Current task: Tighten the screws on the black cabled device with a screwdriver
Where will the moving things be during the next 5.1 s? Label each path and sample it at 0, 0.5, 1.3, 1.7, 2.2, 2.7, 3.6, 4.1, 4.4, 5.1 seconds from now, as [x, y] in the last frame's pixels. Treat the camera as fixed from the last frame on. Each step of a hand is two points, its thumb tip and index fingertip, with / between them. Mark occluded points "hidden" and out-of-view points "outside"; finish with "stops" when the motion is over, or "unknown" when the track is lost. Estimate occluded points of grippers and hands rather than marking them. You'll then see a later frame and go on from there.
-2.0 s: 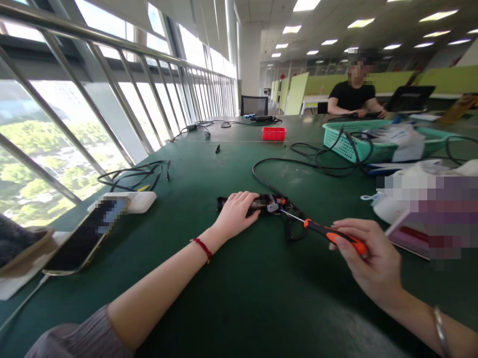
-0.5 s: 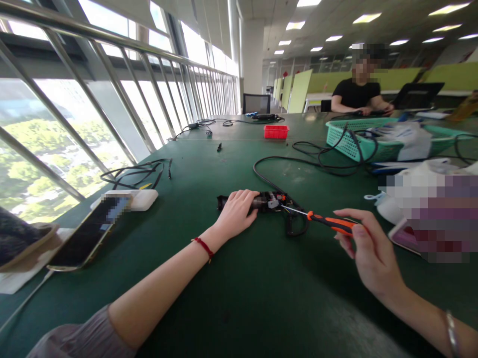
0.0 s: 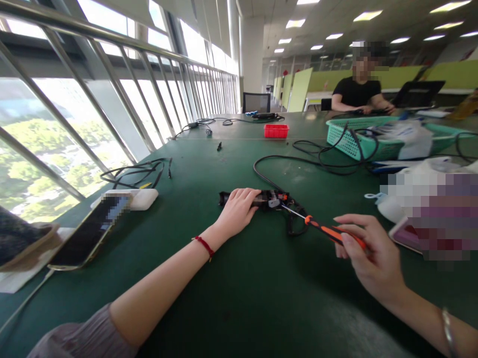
orange and black screwdriver: [324, 230] [324, 229] [326, 217] [325, 225] [326, 226] [326, 230] [325, 219] [327, 219] [324, 229] [324, 224]
right hand: [340, 235]/[335, 224] [338, 234]/[336, 225] [341, 232]/[350, 215] [338, 233]/[341, 218] [337, 234]/[337, 221] [338, 235]/[336, 224] [342, 233]/[348, 215] [349, 226]/[349, 211] [341, 233]/[335, 221] [340, 232]/[339, 224]

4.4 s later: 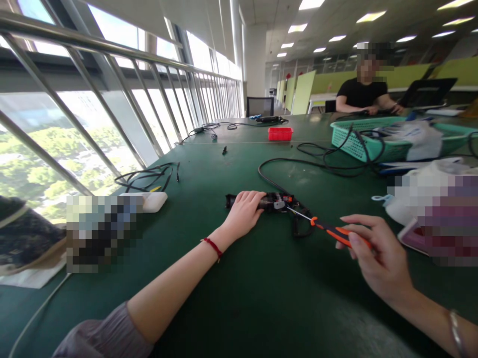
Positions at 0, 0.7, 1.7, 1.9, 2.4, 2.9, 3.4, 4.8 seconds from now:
orange and black screwdriver: [329, 231] [330, 226] [331, 226] [332, 217] [332, 220] [333, 218] [332, 219] [329, 231]
right hand: [347, 235]/[341, 223] [346, 233]/[345, 225] [346, 230]/[343, 220] [350, 229]/[356, 213] [349, 231]/[352, 218] [348, 230]/[355, 211] [348, 229]/[352, 210] [338, 236]/[335, 226]

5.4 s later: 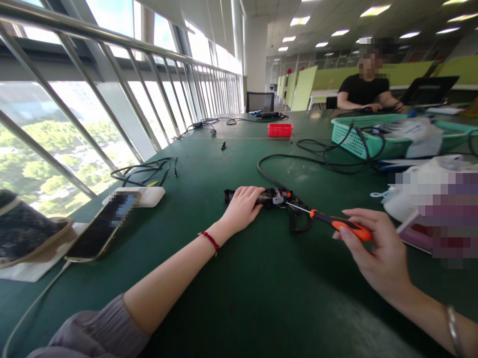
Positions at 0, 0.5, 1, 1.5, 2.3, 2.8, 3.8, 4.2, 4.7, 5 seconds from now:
orange and black screwdriver: [329, 221] [329, 224] [326, 226] [327, 223] [326, 222] [330, 221] [308, 173] [314, 175] [312, 175] [308, 175]
right hand: [340, 229]/[342, 216] [341, 229]/[337, 225] [340, 236]/[329, 225] [343, 232]/[330, 222] [342, 229]/[332, 220] [340, 226]/[334, 221] [307, 163]/[308, 172] [312, 166]/[312, 174] [311, 168]/[310, 176] [318, 147]/[308, 175]

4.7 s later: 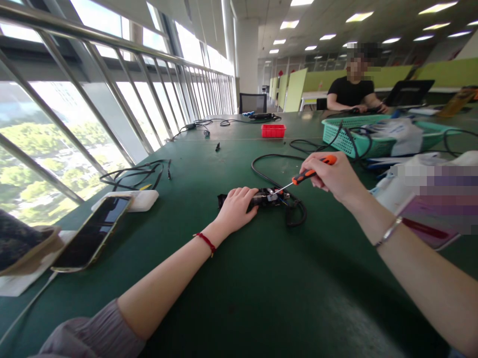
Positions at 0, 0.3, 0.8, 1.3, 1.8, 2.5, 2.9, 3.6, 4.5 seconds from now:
orange and black screwdriver: [305, 175] [302, 175] [296, 172] [301, 176] [297, 174] [294, 171] [291, 169] [294, 172] [294, 173]
left hand: [255, 206]/[259, 193] [255, 207]/[259, 193] [256, 207]/[259, 193] [255, 207]/[258, 193] [257, 207]/[267, 190] [258, 207]/[272, 196] [258, 207]/[271, 195] [256, 201]/[252, 192] [260, 207]/[253, 194]
right hand: [304, 168]/[303, 176] [310, 147]/[301, 175] [296, 164]/[301, 165] [306, 175]/[305, 167] [297, 173]/[296, 164] [295, 169]/[289, 159] [289, 167]/[289, 164] [293, 168]/[296, 168] [297, 166]/[290, 159]

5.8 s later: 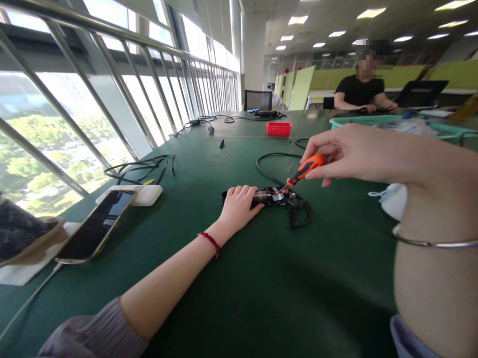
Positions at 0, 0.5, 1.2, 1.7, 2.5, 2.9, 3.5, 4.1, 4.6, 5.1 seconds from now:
right hand: [298, 177]/[308, 175] [303, 174]/[316, 174] [293, 176]/[321, 184] [313, 174]/[307, 171] [303, 168]/[300, 171] [300, 159]/[303, 171] [294, 164]/[307, 176] [297, 164]/[306, 174] [295, 159]/[305, 169] [293, 160]/[316, 185]

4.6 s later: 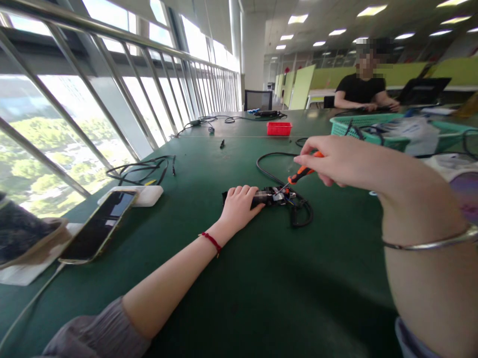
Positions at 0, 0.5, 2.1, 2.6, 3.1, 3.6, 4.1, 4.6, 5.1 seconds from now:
orange and black screwdriver: [300, 173] [301, 172] [305, 179] [303, 185] [313, 213] [314, 214] [313, 216] stops
right hand: [294, 159]/[304, 168] [292, 159]/[316, 185] [299, 167]/[334, 187] [304, 172]/[309, 180] [323, 220]/[322, 211] [325, 224]/[324, 206] [327, 225]/[322, 209] [323, 224]/[324, 209] [320, 226]/[323, 211]

